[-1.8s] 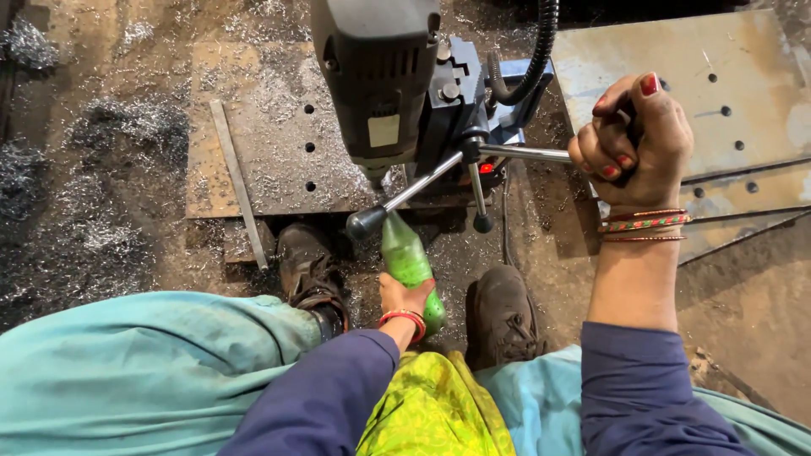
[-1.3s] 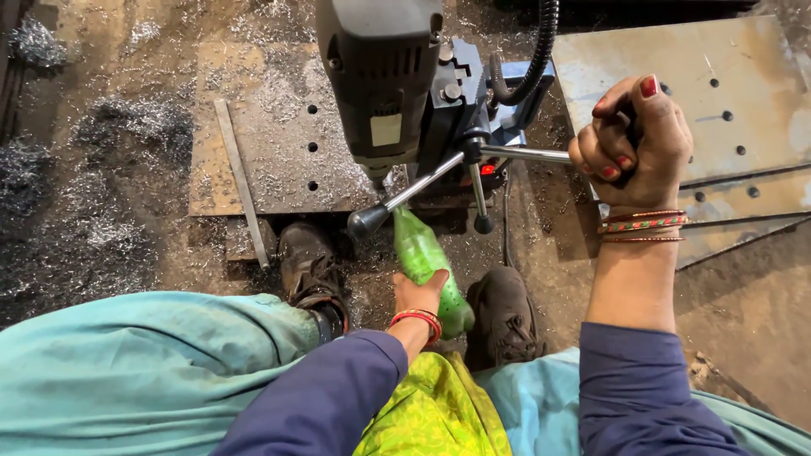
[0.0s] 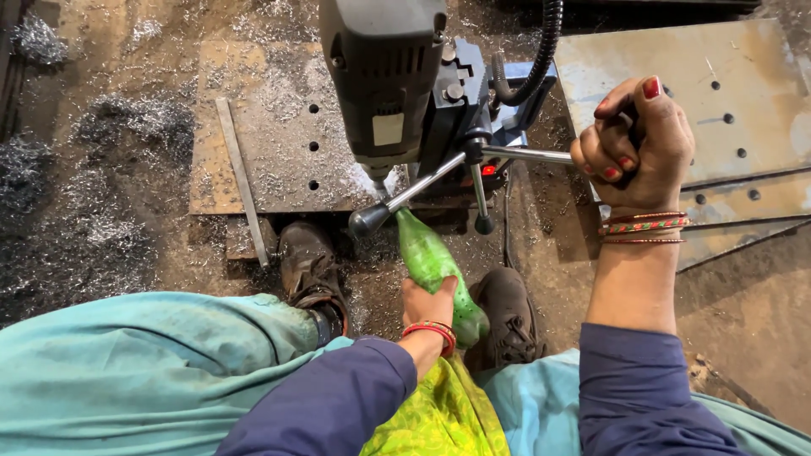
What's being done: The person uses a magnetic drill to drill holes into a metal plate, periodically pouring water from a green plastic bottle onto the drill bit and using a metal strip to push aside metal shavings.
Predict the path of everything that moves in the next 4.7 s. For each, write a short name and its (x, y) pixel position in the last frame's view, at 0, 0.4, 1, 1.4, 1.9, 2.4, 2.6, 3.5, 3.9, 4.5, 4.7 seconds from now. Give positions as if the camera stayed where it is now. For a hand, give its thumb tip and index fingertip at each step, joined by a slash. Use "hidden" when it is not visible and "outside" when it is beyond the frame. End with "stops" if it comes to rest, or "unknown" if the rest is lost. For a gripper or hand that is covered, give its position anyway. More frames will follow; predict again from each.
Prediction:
green plastic bottle: (435, 271) (414, 266) (402, 268) (402, 268) (403, 277) stops
left hand: (454, 278)/(421, 282) (438, 284)/(396, 282) (421, 280)/(384, 276) (377, 258)/(379, 271) (319, 218)/(338, 225) (411, 184)/(386, 185) (422, 199)/(396, 209) (425, 200)/(409, 214) stops
right hand: (663, 85)/(611, 118) (662, 87)/(609, 121) (664, 83)/(611, 118) (660, 80)/(607, 118) (662, 78)/(611, 115) (659, 75)/(610, 114) (655, 83)/(610, 118) (647, 92)/(601, 126) (644, 94)/(600, 127) (634, 96)/(596, 127) (633, 96)/(595, 128)

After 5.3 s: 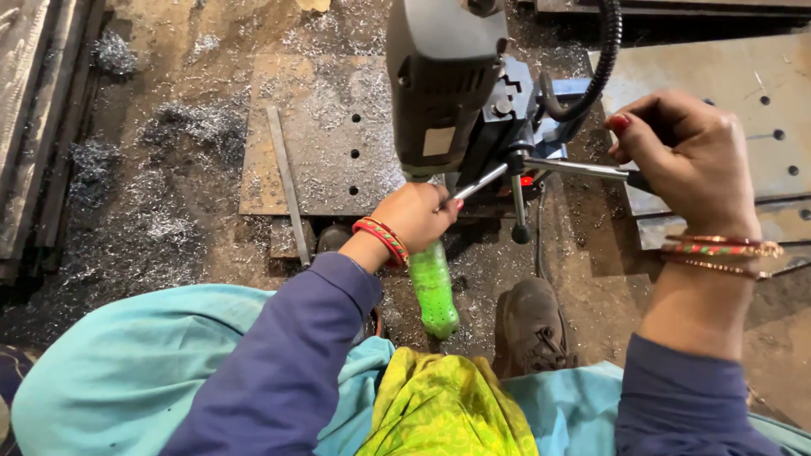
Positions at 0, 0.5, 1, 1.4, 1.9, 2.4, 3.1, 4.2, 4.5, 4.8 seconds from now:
green plastic bottle: (432, 281) (432, 281) (432, 281) (432, 281) (432, 281) (424, 277) (416, 281) (404, 285) (405, 285) (413, 283)
left hand: (459, 205)/(442, 214) (450, 207)/(444, 214) (451, 225)/(438, 220) (456, 203)/(439, 207) (451, 204)/(434, 206) stops
right hand: (621, 117)/(616, 123) (460, 171)/(427, 273) (427, 184)/(429, 274) (460, 191)/(460, 218) (443, 297)/(458, 285) (422, 294)/(444, 272) (406, 298)/(407, 290) (395, 291)/(393, 289) (399, 293)/(398, 291) (401, 299)/(399, 289)

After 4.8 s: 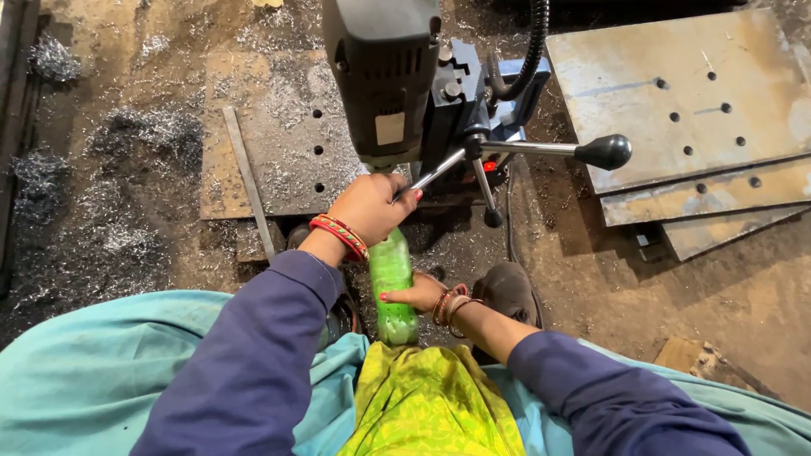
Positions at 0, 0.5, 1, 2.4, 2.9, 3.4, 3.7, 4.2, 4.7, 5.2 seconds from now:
right hand: (384, 296)/(382, 287) (394, 293)/(417, 296) (497, 262)/(507, 262) (490, 190)/(531, 152) (495, 195)/(526, 162) (498, 194)/(531, 158) stops

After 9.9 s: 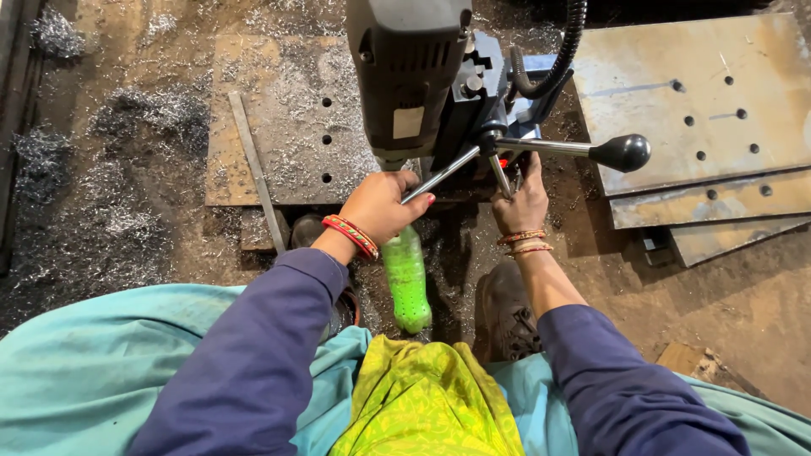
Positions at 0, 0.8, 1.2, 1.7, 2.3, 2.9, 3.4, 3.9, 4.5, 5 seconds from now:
right hand: (503, 196)/(543, 151) (507, 195)/(542, 151) (508, 194)/(541, 151) (510, 193)/(540, 152) (510, 191)/(539, 151) (508, 192)/(538, 150) (507, 182)/(535, 148) (510, 175)/(538, 146) (762, 132)/(625, 110) (600, 189)/(593, 145)

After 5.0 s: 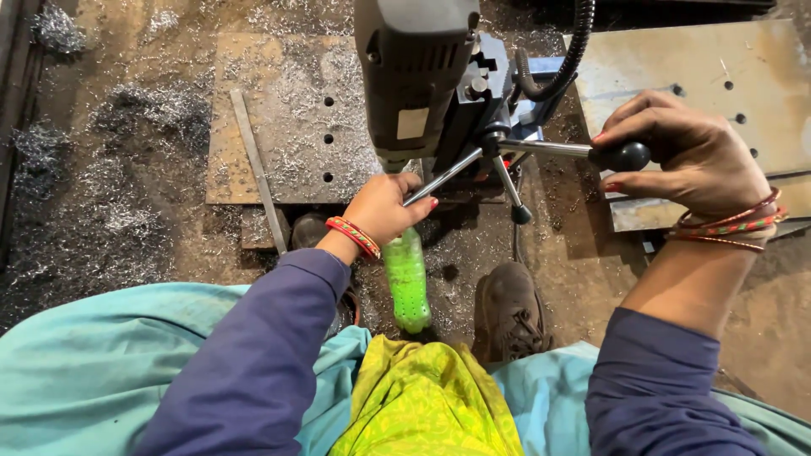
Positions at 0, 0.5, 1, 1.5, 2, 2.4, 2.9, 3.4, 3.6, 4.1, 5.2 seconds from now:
green plastic bottle: (405, 275) (405, 275) (405, 275) (406, 263) (402, 258) (425, 257) (436, 255) (436, 256) (436, 256) (414, 261) (413, 266)
three-spoke drill feed handle with black knobs: (490, 144) (493, 144) (491, 136) (500, 135) stops
left hand: (433, 204)/(422, 198) (434, 203)/(422, 198) (430, 196)/(419, 190) (389, 249)/(372, 267) (426, 285)/(389, 278) (450, 281)/(410, 279) (455, 265)/(428, 267) (455, 265)/(429, 268) (453, 268)/(427, 269) (433, 293)/(398, 283) (325, 195)/(327, 195)
right hand: (605, 189)/(599, 145) (620, 150)/(591, 168) (660, 109)/(618, 159) (651, 103)/(622, 163) (651, 103)/(621, 164) (654, 104)/(621, 163) (656, 105)/(623, 163) (653, 104)/(623, 163) (653, 104)/(623, 163) (656, 104)/(624, 158) (653, 103)/(618, 163)

